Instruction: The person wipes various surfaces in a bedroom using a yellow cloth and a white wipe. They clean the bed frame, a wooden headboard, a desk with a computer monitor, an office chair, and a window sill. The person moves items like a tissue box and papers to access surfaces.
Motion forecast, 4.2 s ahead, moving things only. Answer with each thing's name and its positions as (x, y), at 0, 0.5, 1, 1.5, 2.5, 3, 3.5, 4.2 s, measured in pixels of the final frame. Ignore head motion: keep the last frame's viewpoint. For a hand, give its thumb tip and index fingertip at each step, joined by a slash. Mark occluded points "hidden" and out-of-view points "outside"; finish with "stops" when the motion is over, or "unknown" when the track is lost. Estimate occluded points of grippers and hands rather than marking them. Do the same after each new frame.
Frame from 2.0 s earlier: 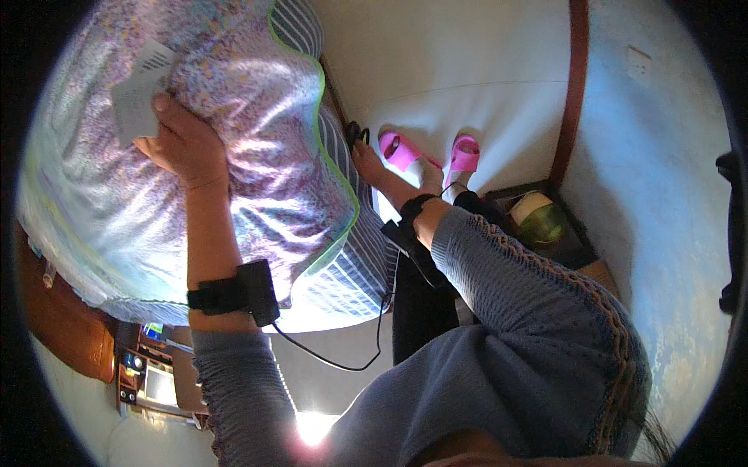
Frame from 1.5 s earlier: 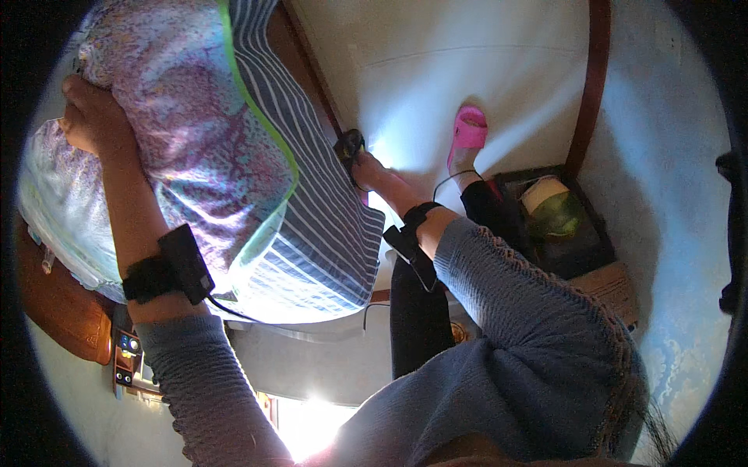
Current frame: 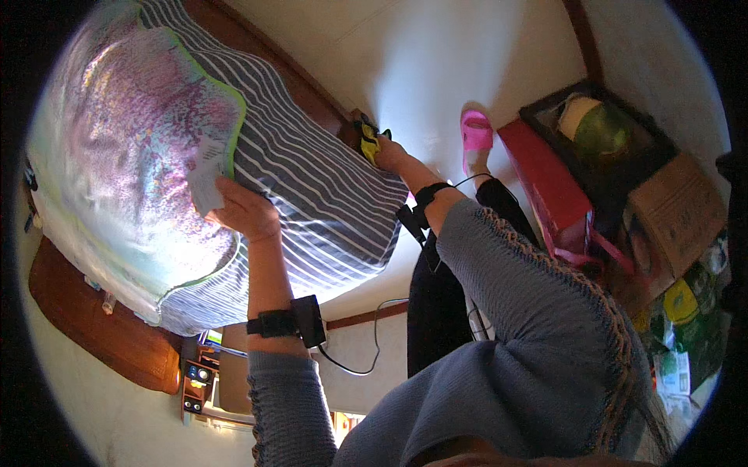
yellow cleaning cloth: (368, 140) (401, 195) (360, 214) (298, 245) (379, 189) (342, 209) (327, 178) (307, 192)
white paper slips: (207, 187) (212, 148) (194, 134) (246, 267) (227, 151) (196, 114) (189, 118) (174, 128)
gray striped bed sheet: (321, 204) (320, 227) (297, 265) (276, 282) (253, 267) (228, 256) (189, 265) (174, 258)
left hand: (223, 176)/(216, 169) (223, 156)/(197, 157) (210, 144)/(191, 142) (271, 274)/(256, 251) (230, 169)/(217, 155) (217, 132)/(204, 129) (188, 134)/(174, 127) (182, 163)/(166, 142)
right hand: (373, 154)/(374, 137) (378, 213)/(372, 215) (305, 264)/(303, 259) (286, 282)/(296, 257) (360, 203)/(341, 192) (329, 221)/(326, 213) (305, 189)/(308, 182) (285, 207)/(291, 201)

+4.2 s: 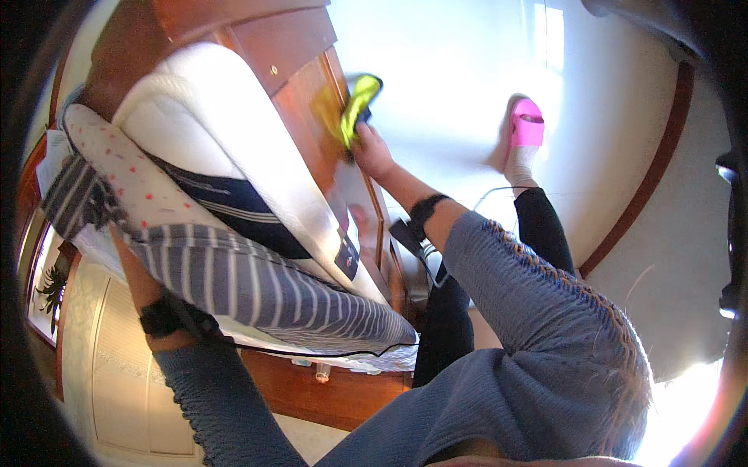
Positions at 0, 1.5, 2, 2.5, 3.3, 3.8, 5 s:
yellow cleaning cloth: (360, 105) (382, 192) (394, 182) (593, 186) (498, 376) (477, 412) (529, 418)
white paper slips: (53, 163) hidden (68, 133) (50, 179) (453, 351) (433, 404) (488, 412)
gray striped bed sheet: (269, 292) (242, 277) (307, 232) (397, 381) stops
left hand: (79, 176)/(92, 179) (78, 191)/(94, 189) (90, 121)/(105, 131) (65, 173)/(84, 117) (465, 366)/(492, 347) (439, 414)/(447, 397) (500, 420)/(499, 406)
right hand: (352, 144)/(355, 131) (375, 209)/(373, 202) (435, 181)/(380, 162) (640, 174)/(589, 155) (496, 384)/(498, 369) (427, 424)/(391, 410) (482, 423)/(482, 402)

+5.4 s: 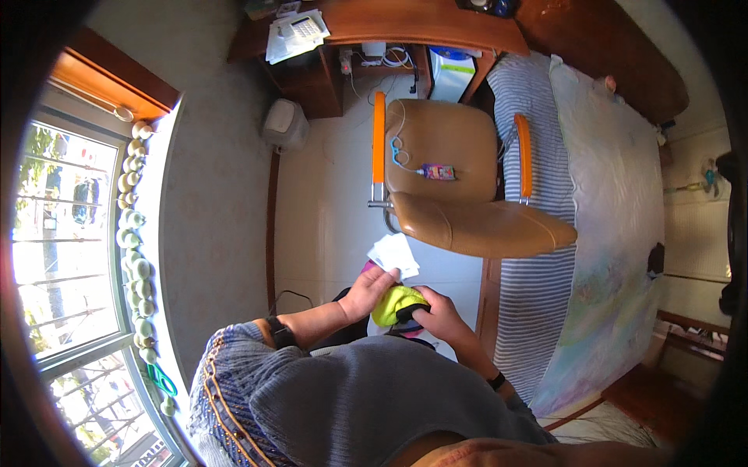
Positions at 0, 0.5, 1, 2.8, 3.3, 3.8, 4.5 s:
yellow cleaning cloth: (399, 306) (395, 211) (424, 212) (417, 213) (536, 225) (565, 226) (423, 244)
white paper slips: (394, 255) (304, 233) (299, 165) hidden hidden hidden hidden
brown office chair with orange armrests: (450, 187) (450, 187) (450, 187) (450, 187) (448, 197) (447, 198) (343, 216)
left hand: (394, 273)/(401, 277) (307, 246)/(306, 255) (295, 173)/(294, 177) (342, 204)/(345, 201) (387, 184)/(383, 183) (385, 183)/(383, 192) (274, 195)/(275, 208)
right hand: (413, 312)/(409, 292) (426, 226)/(420, 204) (436, 230)/(443, 207) (420, 233)/(432, 217) (562, 247)/(574, 228) (579, 240)/(585, 234) (431, 266)/(448, 249)

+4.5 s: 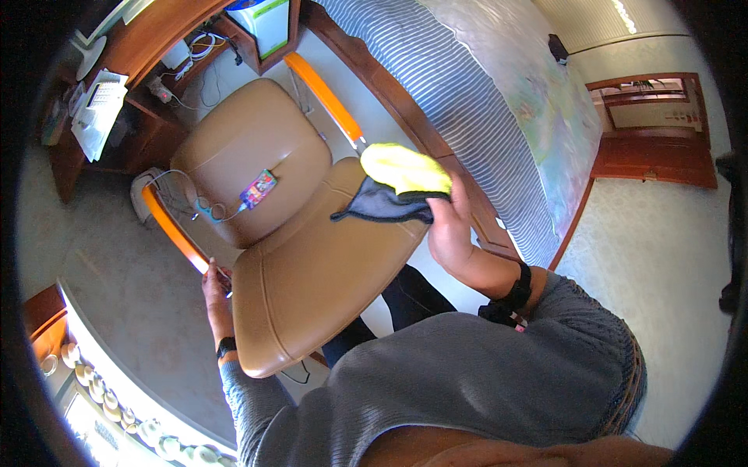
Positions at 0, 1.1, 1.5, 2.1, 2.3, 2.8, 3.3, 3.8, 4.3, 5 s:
yellow cleaning cloth: (400, 181) (443, 199) (441, 182) (395, 118) (368, 87) (390, 91) (423, 138) (399, 115) (369, 82) hidden
brown office chair with orange armrests: (280, 222) (266, 232) stops
left hand: (210, 270)/(223, 280) (441, 198)/(436, 195) (439, 177)/(440, 180) (403, 117)/(397, 117) (378, 85)/(373, 85) (411, 91)/(404, 88) (422, 133)/(422, 136) (400, 99)/(399, 100) (365, 77)/(364, 79) (342, 41)/(342, 41)
right hand: (428, 194)/(428, 165) (475, 115)/(471, 97) (433, 68)/(430, 54) (445, 71)/(439, 55) (445, 72)/(440, 56) (444, 72)/(439, 56) (443, 73)/(438, 57) (440, 76)/(436, 61) (435, 78)/(431, 66) (383, 9)/outside

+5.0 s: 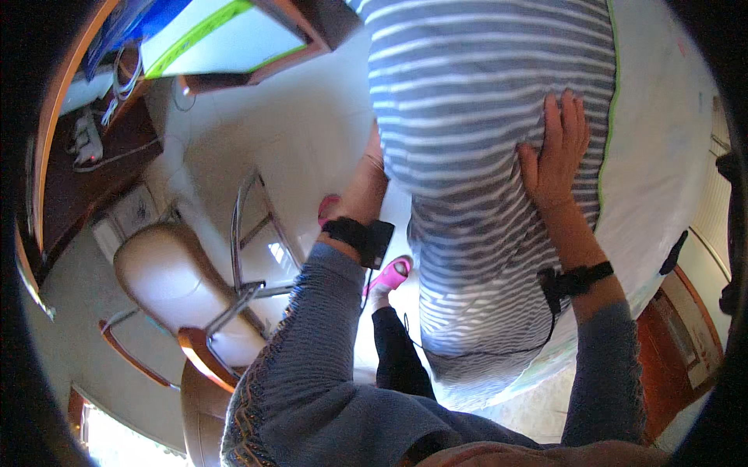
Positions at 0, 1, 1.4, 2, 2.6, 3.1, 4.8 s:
yellow cleaning cloth: hidden hidden hidden (313, 19) (253, 54) (319, 60) (178, 91)
left hand: (399, 105)/(406, 97) (393, 102)/(395, 93) (403, 88)/(401, 72) (327, 42)/(331, 31) (248, 90)/(240, 65) (313, 70)/(311, 58) (168, 96)/(154, 99)
right hand: (521, 141)/(549, 97) (524, 164)/(553, 115) (524, 155)/(554, 111) (516, 147)/(545, 107) (519, 151)/(549, 110) (532, 159)/(559, 112) (531, 155)/(557, 108)

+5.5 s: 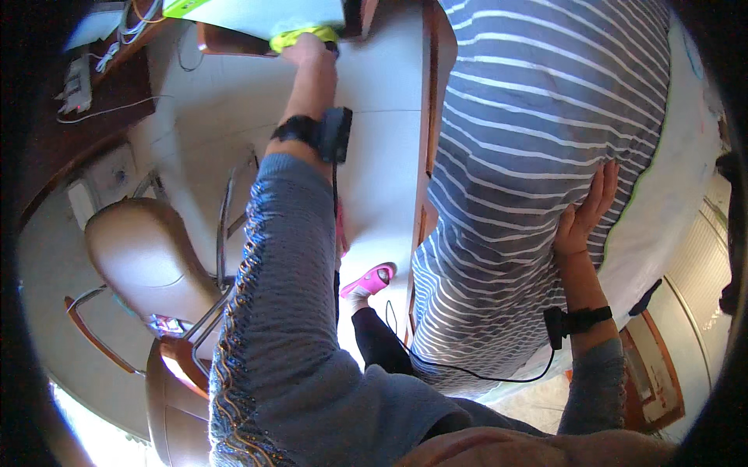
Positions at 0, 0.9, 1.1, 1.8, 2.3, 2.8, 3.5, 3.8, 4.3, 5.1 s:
yellow cleaning cloth: (304, 39) (343, 39) (347, 44) (185, 33) (283, 139) hidden hidden hidden hidden hidden
left hand: (308, 37)/(292, 40) (342, 36)/(321, 32) (343, 45)/(330, 35) (180, 35)/(187, 19) (262, 132)/(266, 109) unknown

